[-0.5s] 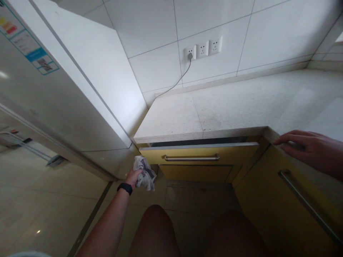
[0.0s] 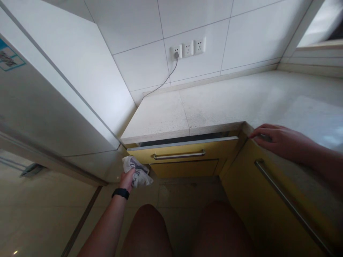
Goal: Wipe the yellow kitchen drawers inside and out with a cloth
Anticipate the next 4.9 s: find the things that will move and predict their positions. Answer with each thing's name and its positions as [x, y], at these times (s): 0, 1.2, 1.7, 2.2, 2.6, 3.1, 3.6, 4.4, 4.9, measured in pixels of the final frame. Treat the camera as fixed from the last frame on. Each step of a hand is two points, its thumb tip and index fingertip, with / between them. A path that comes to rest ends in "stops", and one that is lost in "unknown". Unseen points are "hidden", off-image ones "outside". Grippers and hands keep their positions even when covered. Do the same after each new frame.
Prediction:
white patterned cloth: [138, 172] hidden [181, 161] [162, 154] [199, 149] [215, 146] [212, 152] [149, 157] [146, 155]
yellow drawer with metal bar handle: [181, 153] hidden [179, 145] stops
right hand: [255, 139]/[250, 138] [256, 139]/[250, 140] [256, 139]/[250, 139] [256, 139]/[250, 140] [257, 138]/[251, 140] [257, 140]/[256, 143] [257, 140]/[256, 143] [255, 140]/[254, 142] [256, 140]/[251, 142]

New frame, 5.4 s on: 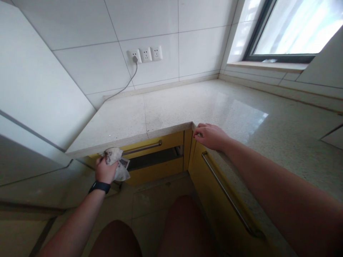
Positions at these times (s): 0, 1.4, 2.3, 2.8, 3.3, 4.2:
white patterned cloth: [116, 163] [160, 149] [160, 149] [142, 153] [126, 158] [134, 155]
left hand: [117, 160]/[112, 155] [158, 153]/[165, 144] [158, 156]/[164, 144] [142, 157]/[144, 148] [127, 159]/[128, 153] [136, 156]/[132, 153]

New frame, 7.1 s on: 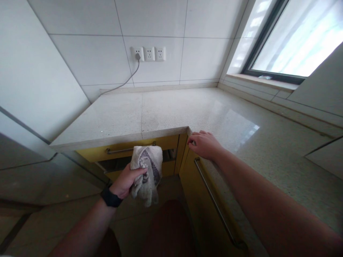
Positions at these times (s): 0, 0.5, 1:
white patterned cloth: [147, 171] [129, 108] [138, 117]
left hand: [147, 167]/[146, 163] [128, 121]/[133, 101] [142, 128]/[135, 110]

